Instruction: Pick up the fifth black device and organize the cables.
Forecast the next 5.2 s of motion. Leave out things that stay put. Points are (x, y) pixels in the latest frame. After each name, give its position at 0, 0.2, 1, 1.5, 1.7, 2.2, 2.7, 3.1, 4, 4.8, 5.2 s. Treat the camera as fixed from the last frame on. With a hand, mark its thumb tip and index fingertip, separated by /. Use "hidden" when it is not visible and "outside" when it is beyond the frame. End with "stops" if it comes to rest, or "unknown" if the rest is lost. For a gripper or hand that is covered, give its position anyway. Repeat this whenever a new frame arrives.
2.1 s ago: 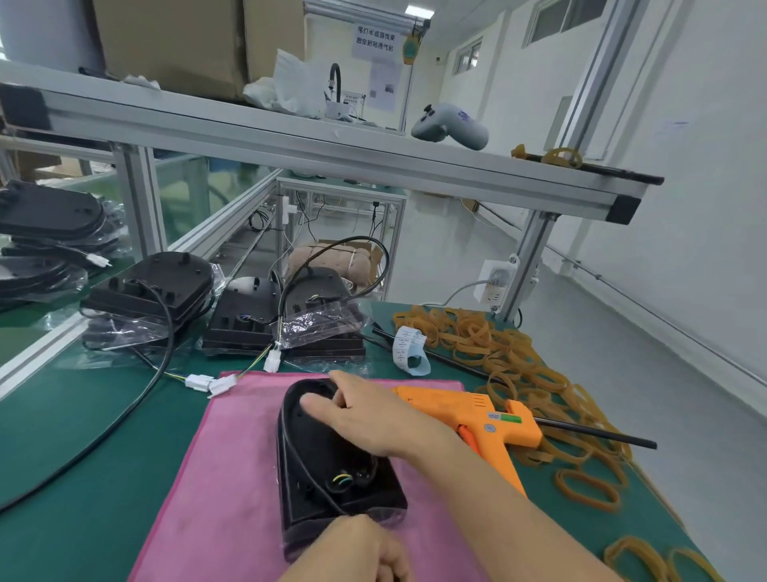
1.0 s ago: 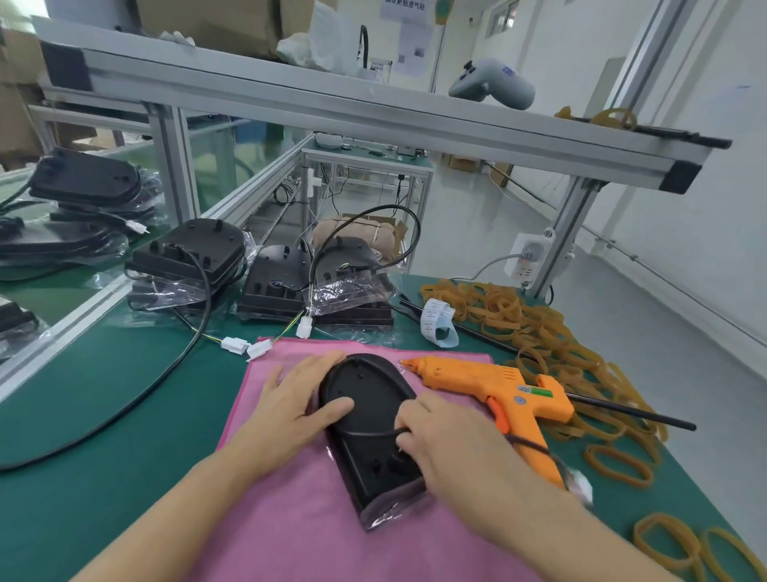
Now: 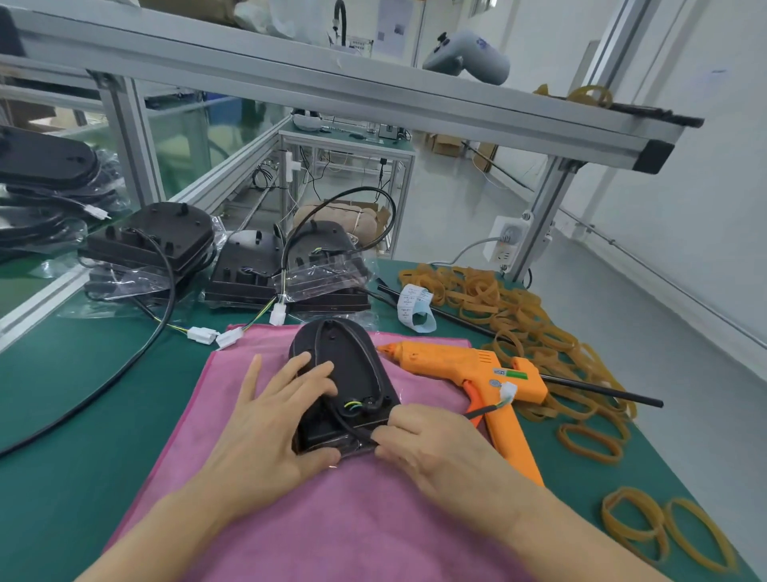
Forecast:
black device with cable: (344, 386) (345, 386) (346, 387) (343, 392) (340, 404) stops
small white label: hidden hidden hidden hidden hidden hidden hidden hidden (418, 295) (431, 297) (373, 325)
left hand: (347, 460)/(344, 391) (329, 451)/(341, 399) (319, 460)/(370, 415) (319, 455)/(364, 437) (344, 442)/(353, 445) (377, 389)/(393, 343) (380, 394)/(394, 349) (404, 328)/(410, 306) (421, 304)/(427, 300) (422, 321)/(408, 330) (311, 293)/(320, 273)
right hand: (379, 442)/(391, 462) (401, 427)/(396, 434) (382, 375)/(373, 368) (369, 378)/(365, 358) (356, 389)/(360, 364) (364, 395)/(359, 363) (411, 321)/(399, 327) (426, 313)/(422, 287) (424, 305)/(422, 291) (438, 296)/(436, 302) (378, 319)/(388, 331)

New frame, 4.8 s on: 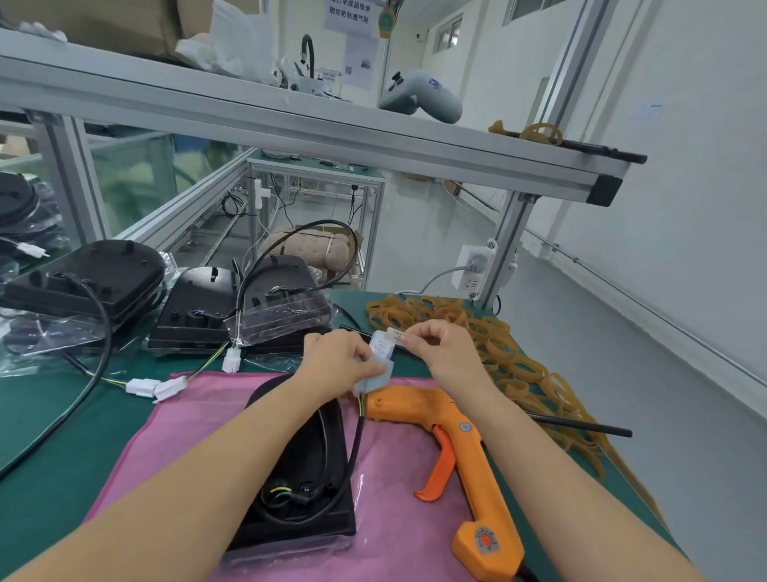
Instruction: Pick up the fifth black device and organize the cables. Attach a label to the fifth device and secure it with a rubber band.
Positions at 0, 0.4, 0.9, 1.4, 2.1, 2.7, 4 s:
curled strip of white labels: (379, 360) (365, 345) stops
small white label: (395, 336) (314, 380) (243, 425) (247, 429) (265, 444) stops
tan rubber band: hidden hidden hidden hidden hidden (472, 357) (384, 409)
left hand: (387, 362)/(373, 372) (264, 339)/(275, 316) (262, 402)/(264, 380) (288, 423)/(267, 376) (278, 401)/(257, 428) (295, 393)/(274, 411) (252, 379)/(232, 417)
right hand: (403, 335)/(401, 341) (337, 365)/(347, 380) (290, 395)/(298, 408) (294, 399)/(317, 358) (348, 391)/(368, 434) (474, 371)/(473, 372) (373, 399)/(390, 439)

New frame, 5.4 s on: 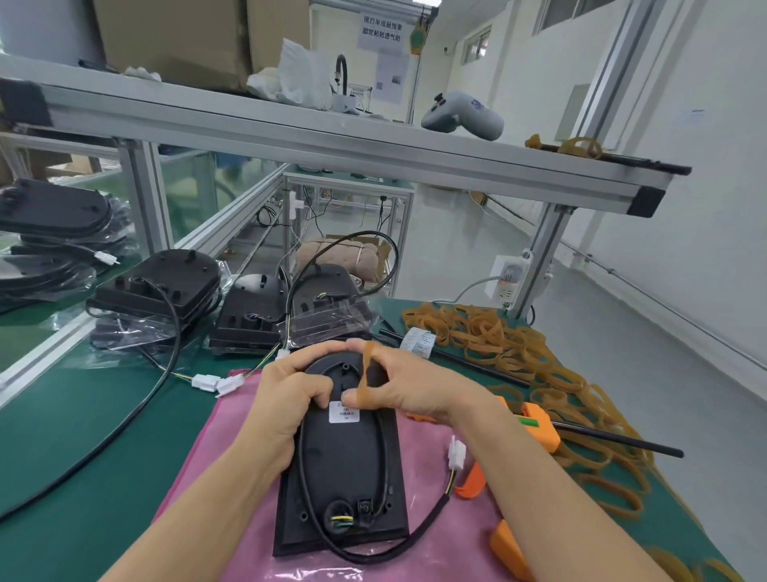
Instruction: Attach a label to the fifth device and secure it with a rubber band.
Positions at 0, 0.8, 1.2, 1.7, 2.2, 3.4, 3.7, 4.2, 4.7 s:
tan rubber band: (364, 374) (357, 389) (360, 393) (315, 403) (322, 433) (355, 412) (368, 422) (314, 392) (314, 392)
left hand: (324, 407)/(356, 351) (370, 361)/(364, 346) (360, 330)/(374, 316) (274, 373)/(278, 348) (320, 387)/(342, 374) (346, 449)/(346, 398) (347, 444)/(349, 401) (340, 427)/(339, 406) (327, 393)/(340, 409)
right hand: (340, 399)/(343, 345) (335, 411)/(355, 385) (339, 414)/(362, 385) (339, 429)/(338, 371) (340, 421)/(343, 361) (429, 397)/(425, 404) (436, 432)/(428, 435) (573, 423)/(577, 434) (553, 404)/(564, 430)

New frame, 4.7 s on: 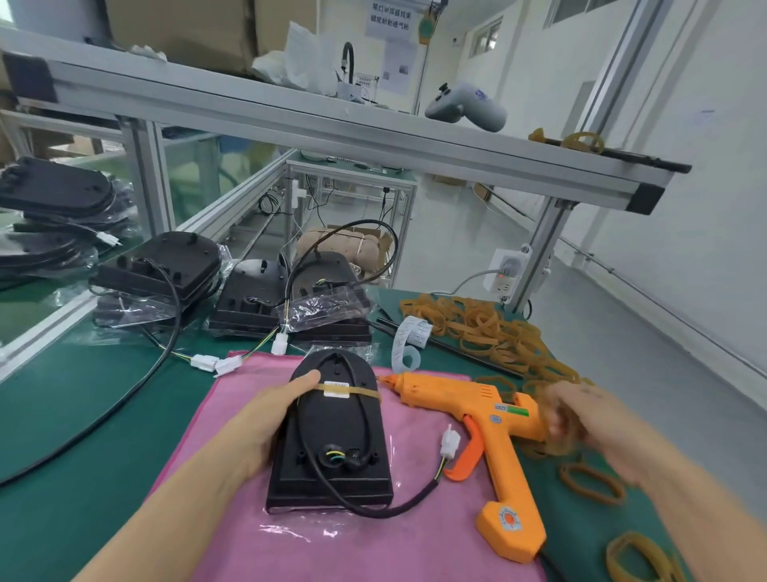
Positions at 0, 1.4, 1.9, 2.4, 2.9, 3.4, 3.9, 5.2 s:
black device with cable: (332, 427) (318, 409) (321, 403) (321, 398) (336, 380) (331, 377) (350, 357) (377, 375)
tan rubber band: (560, 426) (426, 515) (409, 389) (382, 393) (393, 381) (378, 395) (371, 394) (355, 385)
left hand: (323, 375)/(336, 392) (307, 397)/(304, 382) (311, 396)/(308, 373) (309, 395)/(319, 370) (367, 436)/(334, 346) (349, 437)/(298, 336) (366, 427)/(336, 372) (288, 432)/(330, 385)
right hand: (544, 394)/(553, 419) (393, 460)/(382, 505) (381, 380)/(384, 391) (344, 381)/(346, 395) (355, 367)/(352, 386) (339, 387)/(323, 395) (337, 371)/(339, 382) (382, 397)/(383, 398)

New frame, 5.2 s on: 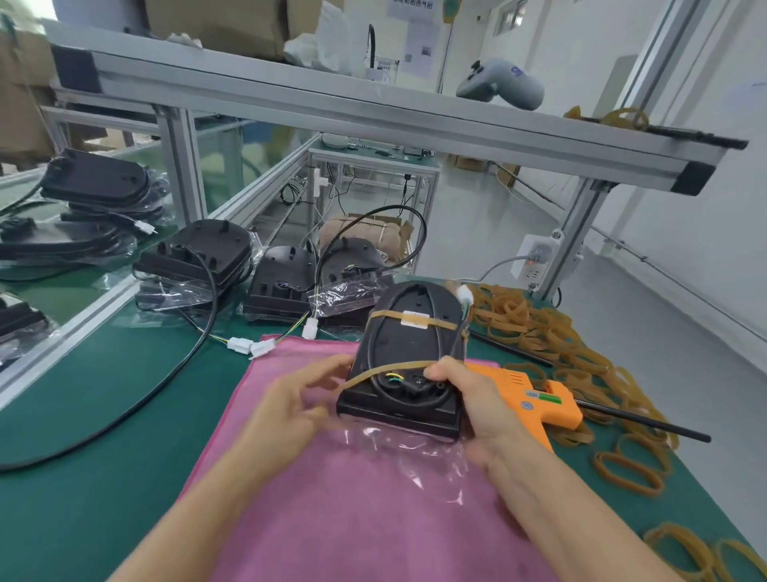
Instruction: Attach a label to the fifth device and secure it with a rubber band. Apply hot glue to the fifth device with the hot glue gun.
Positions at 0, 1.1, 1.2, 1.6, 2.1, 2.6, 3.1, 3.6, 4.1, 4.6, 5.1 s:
black device with cable: (409, 359) (367, 371) (376, 361) (363, 384) (371, 394) (370, 395) (370, 394) (370, 388) (346, 371) stops
tan rubber band: (386, 368) (359, 370) (351, 370) stops
orange hot glue gun: (518, 397) (518, 397) (518, 397) (518, 397) (514, 390) (513, 392) (511, 383) (516, 293) (477, 298) (489, 328) (485, 328)
left hand: (322, 412)/(363, 368) (300, 389)/(297, 390) (277, 374)/(277, 374) (362, 372)/(364, 375) (371, 377)/(365, 382) (372, 377)/(366, 383) (371, 378)/(364, 379) (375, 379)/(368, 376) (338, 361)/(338, 350) stops
right hand: (414, 380)/(414, 382) (385, 377)/(391, 384) (396, 375)/(391, 378) (379, 382)/(372, 385) (502, 383)/(498, 372) (523, 436)/(528, 406) (504, 440)/(509, 427) (488, 343)/(470, 323) (462, 318)/(447, 323) (480, 349)/(464, 351) (475, 350)/(463, 357)

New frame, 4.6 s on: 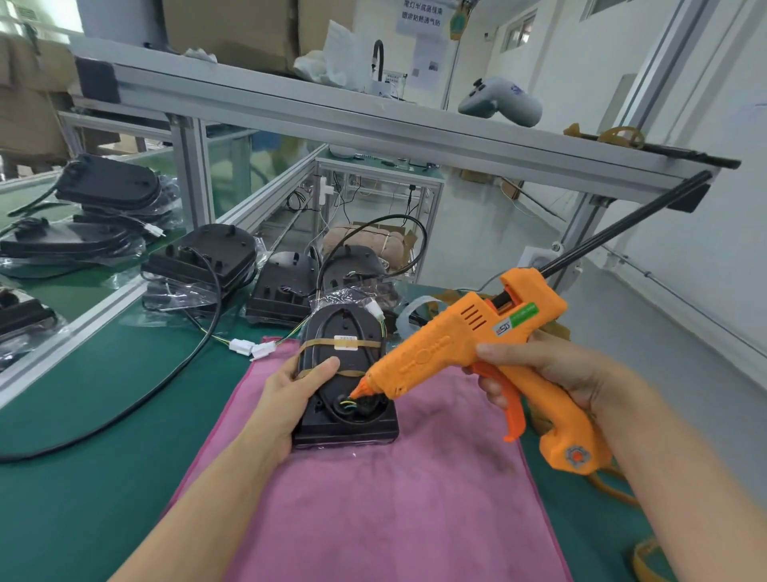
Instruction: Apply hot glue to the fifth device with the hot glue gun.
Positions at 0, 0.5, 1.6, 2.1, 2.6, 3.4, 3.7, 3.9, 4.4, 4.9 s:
orange hot glue gun: (479, 334) (476, 333) (459, 329) (449, 321) (448, 319) (436, 311) (439, 314) (450, 322) (464, 324) (454, 324)
right hand: (474, 356)/(459, 358) (470, 356)/(458, 363) (461, 358)/(450, 360) (457, 354)/(449, 350) (458, 354)/(457, 352) (446, 346)/(438, 339) (447, 346)/(443, 341) (456, 352)/(455, 351) (468, 356)/(463, 356) (458, 355)/(443, 349)

